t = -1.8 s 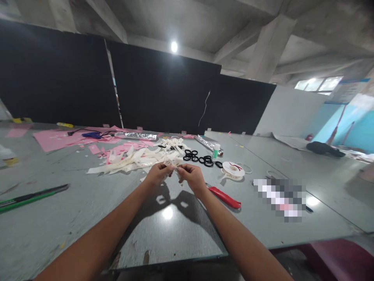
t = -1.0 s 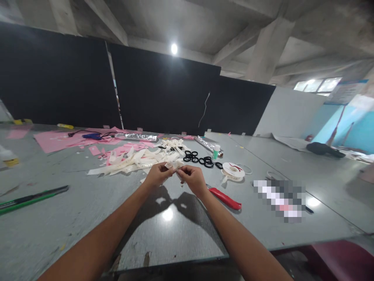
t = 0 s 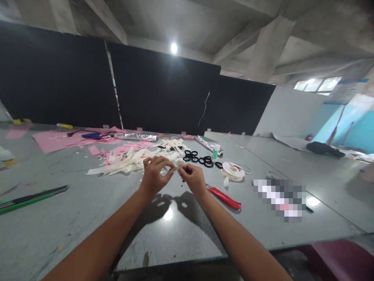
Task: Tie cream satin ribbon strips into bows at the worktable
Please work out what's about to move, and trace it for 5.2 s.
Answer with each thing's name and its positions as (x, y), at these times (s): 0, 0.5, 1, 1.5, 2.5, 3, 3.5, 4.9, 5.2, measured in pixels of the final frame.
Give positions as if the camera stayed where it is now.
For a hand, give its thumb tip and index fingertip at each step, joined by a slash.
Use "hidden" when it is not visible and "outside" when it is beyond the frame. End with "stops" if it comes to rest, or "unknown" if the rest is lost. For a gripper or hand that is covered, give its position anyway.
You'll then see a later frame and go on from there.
cream ribbon bow: (176, 165) (177, 168) (177, 169) (177, 168) (177, 167) (177, 168) (178, 167) (173, 167) (178, 173)

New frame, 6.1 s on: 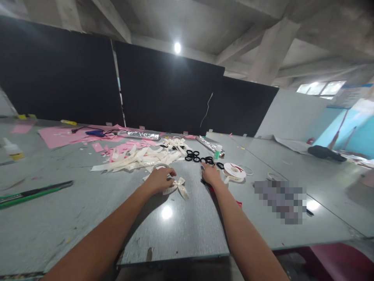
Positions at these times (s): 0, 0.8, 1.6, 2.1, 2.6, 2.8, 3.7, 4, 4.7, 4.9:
black hair tie: hidden (206, 164) (187, 172) (180, 177) stops
left hand: (172, 181)/(175, 177) (175, 181)/(179, 177) (174, 181)/(176, 178) (171, 176)/(175, 174) (172, 175)/(175, 175) (173, 177)/(176, 177) (170, 173)/(173, 171) (169, 177)/(174, 173) (173, 178)/(174, 176) (174, 179)/(177, 178)
right hand: (205, 169)/(202, 162) (203, 167)/(202, 162) (188, 167)/(189, 169) (185, 172)/(184, 172) (186, 174)/(184, 173) (185, 175)/(184, 174) (185, 178)/(184, 176) (180, 177)/(177, 175) (181, 183)/(175, 181) (182, 184)/(176, 184)

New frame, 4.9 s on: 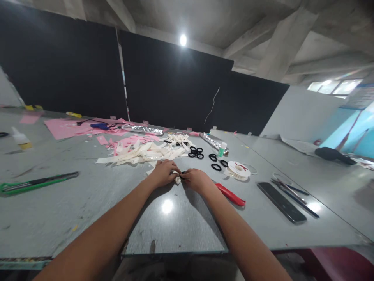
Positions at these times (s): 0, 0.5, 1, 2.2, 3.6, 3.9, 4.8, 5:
cream ribbon bow: (178, 178) (176, 177) (183, 168) (185, 167) (173, 135) (172, 135) hidden hidden
black hair tie: (183, 175) (182, 174) (186, 170) (185, 175) (177, 142) hidden hidden hidden
left hand: (178, 174)/(180, 174) (176, 173)/(179, 171) (180, 166)/(181, 163) (184, 169)/(183, 171) (184, 171)/(187, 171) (180, 167)/(184, 167) (145, 151)/(145, 149) (141, 143)/(143, 140)
right hand: (185, 180)/(180, 180) (184, 180)/(179, 174) (183, 169)/(184, 170) (186, 166)/(190, 172) (173, 130)/(176, 131) (175, 133)/(176, 137) (177, 162)/(178, 165) (176, 161)/(176, 164)

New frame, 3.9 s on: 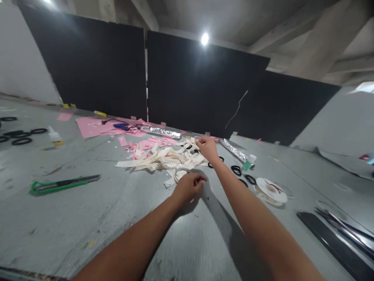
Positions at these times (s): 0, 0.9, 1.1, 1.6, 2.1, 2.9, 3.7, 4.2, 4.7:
cream satin ribbon strip: hidden (163, 158) (160, 153) (187, 171) (192, 165) (187, 170) (190, 171) (189, 166) (190, 171)
left hand: (202, 183)/(206, 182) (164, 159)/(163, 156) (161, 151)/(163, 147) (186, 174)/(194, 164) (173, 166)/(179, 162) (183, 171)/(183, 166) (189, 171)/(185, 170) (179, 164)/(178, 165) (189, 170)/(191, 165)
right hand: (197, 142)/(198, 146) (198, 175)/(198, 178) (197, 174)/(196, 177) (190, 178)/(190, 166) (210, 166)/(207, 177) (195, 179)/(193, 162) (195, 174)/(195, 178) (204, 169)/(202, 173) (194, 174)/(193, 174)

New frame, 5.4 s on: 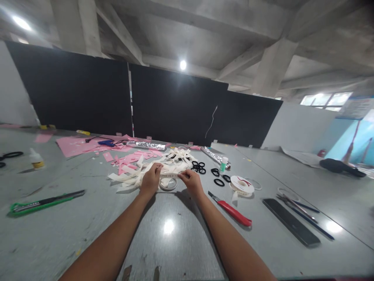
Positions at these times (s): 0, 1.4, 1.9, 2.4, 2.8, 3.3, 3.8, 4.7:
cream satin ribbon strip: (169, 175) (178, 176) (178, 175) (180, 193) (174, 194) stops
cream satin ribbon strip: hidden hidden hidden hidden (150, 168) (168, 172) (174, 176) (175, 177)
left hand: (161, 167)/(163, 167) (177, 179)/(179, 180) (177, 179)/(180, 178) (182, 188)/(183, 190) (149, 171)/(149, 170) (163, 174)/(162, 175) (174, 181)/(176, 183) (172, 179)/(170, 179)
right hand: (179, 175)/(180, 177) (178, 175)/(177, 174) (180, 172)/(179, 169) (194, 166)/(191, 165) (182, 174)/(180, 174) (180, 175)/(178, 175) (175, 180)/(172, 175) (180, 177)/(180, 177)

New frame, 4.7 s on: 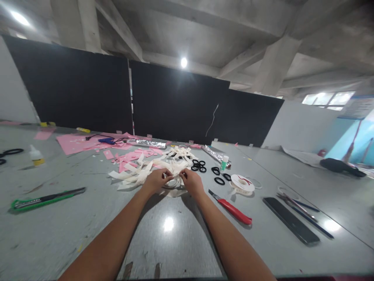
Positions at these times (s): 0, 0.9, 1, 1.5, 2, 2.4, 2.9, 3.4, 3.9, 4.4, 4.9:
left hand: (173, 177)/(170, 177) (168, 169)/(165, 170) (169, 169)/(169, 168) (183, 185)/(181, 188) (174, 179)/(175, 181) (175, 177)/(179, 174) (175, 175)/(171, 177) (174, 172)/(168, 178) (171, 175)/(171, 176) (178, 176)/(174, 174) (177, 176)/(177, 171)
right hand: (181, 175)/(180, 175) (184, 172)/(183, 172) (183, 173)/(182, 172) (172, 157)/(171, 159) (150, 152)/(149, 154) (185, 173)/(185, 170) (188, 173)/(184, 169) (195, 168)/(194, 165) (204, 164)/(204, 161) (177, 179)/(173, 176) (180, 180)/(174, 174)

